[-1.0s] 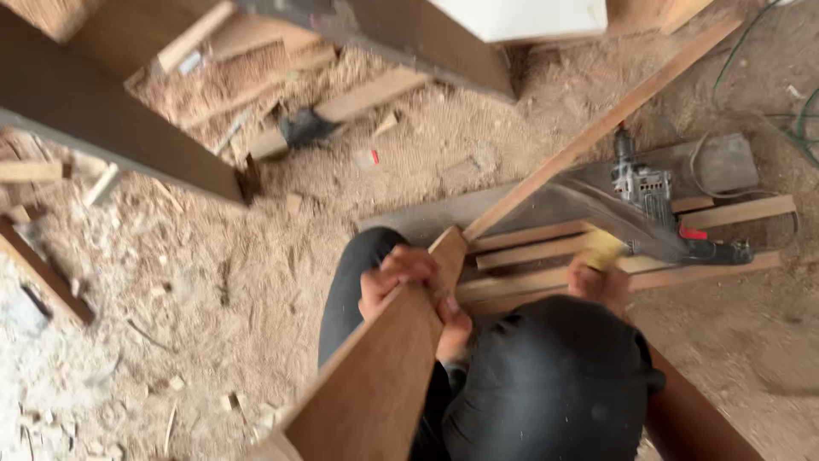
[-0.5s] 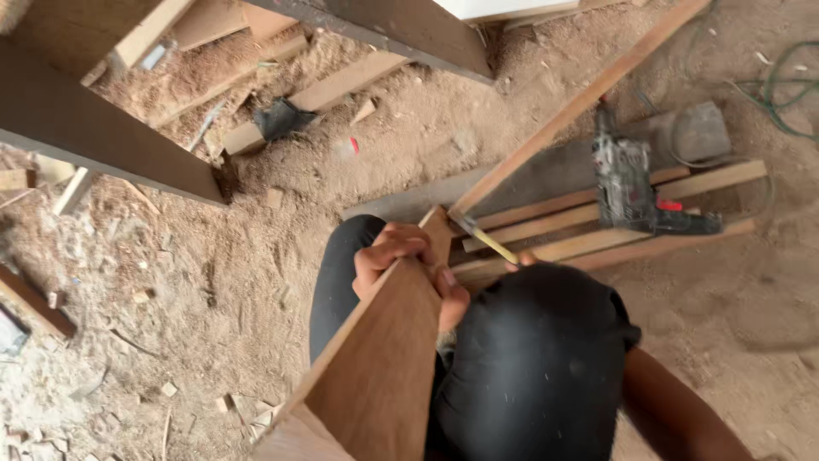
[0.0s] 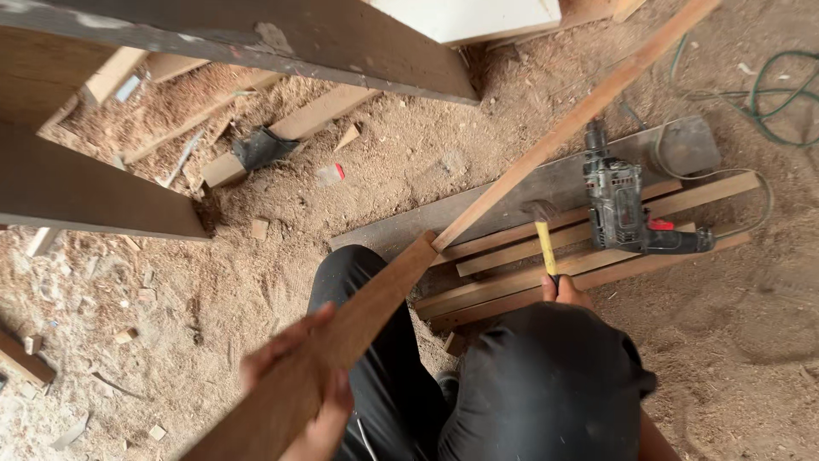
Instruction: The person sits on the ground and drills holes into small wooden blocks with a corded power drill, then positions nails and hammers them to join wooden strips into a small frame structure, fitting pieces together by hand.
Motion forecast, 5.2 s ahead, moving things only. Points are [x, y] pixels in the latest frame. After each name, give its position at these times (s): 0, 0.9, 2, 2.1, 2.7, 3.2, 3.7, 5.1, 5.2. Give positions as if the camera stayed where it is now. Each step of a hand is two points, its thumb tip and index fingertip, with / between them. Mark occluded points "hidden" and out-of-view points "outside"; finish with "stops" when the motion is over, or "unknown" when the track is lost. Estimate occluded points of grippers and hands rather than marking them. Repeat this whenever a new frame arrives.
yellow-handled claw hammer: [546, 247] [531, 292] [531, 292] [531, 292] [507, 267] [504, 278] [451, 249] [498, 282] [498, 282]
wooden frame of a plank joined to a thin strip: [352, 327] [377, 347] [357, 304] [353, 307] [323, 331] [304, 376] [317, 357] [358, 314] [355, 327]
left hand: [347, 372]/[300, 344] outside/[310, 429] [354, 395]/[305, 349] [352, 396]/[301, 349] [354, 323]/[312, 308] [363, 321]/[324, 306] [369, 316]/[328, 301] [339, 410]/[317, 368] [314, 418]/[311, 381]
right hand: [526, 263]/[546, 279] [486, 218]/[508, 189] [459, 227]/[494, 226] [480, 239]/[520, 216] [515, 288]/[513, 262] [491, 289]/[486, 269] [464, 263]/[484, 257] [483, 218]/[502, 188] [488, 177]/[491, 171]

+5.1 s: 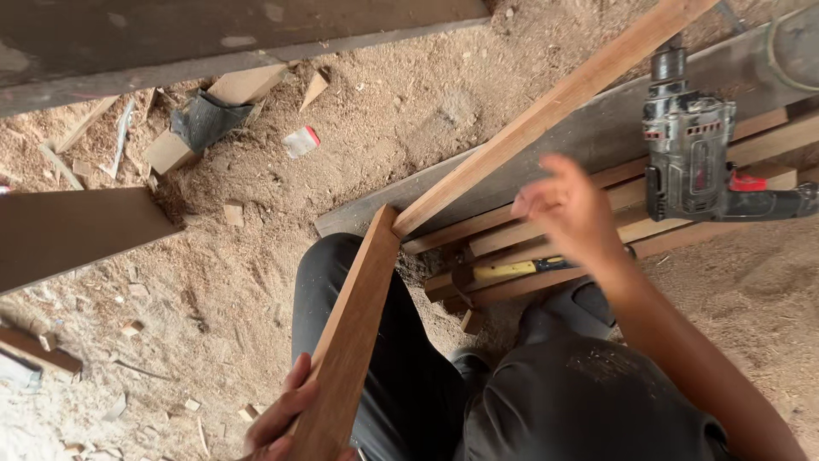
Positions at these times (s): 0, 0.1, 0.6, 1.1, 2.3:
wooden frame of a plank joined to a thin strip: [354, 327] [357, 327] [339, 323] [332, 308] [335, 328]
left hand: [345, 446]/[311, 405] [321, 442]/[313, 399] [260, 403]/[286, 368] [204, 397]/[230, 365] [364, 384]/[307, 336]
right hand: [504, 193]/[528, 142] [509, 133]/[512, 115] [481, 141]/[516, 98] [517, 169]/[574, 120] [551, 277]/[565, 257]

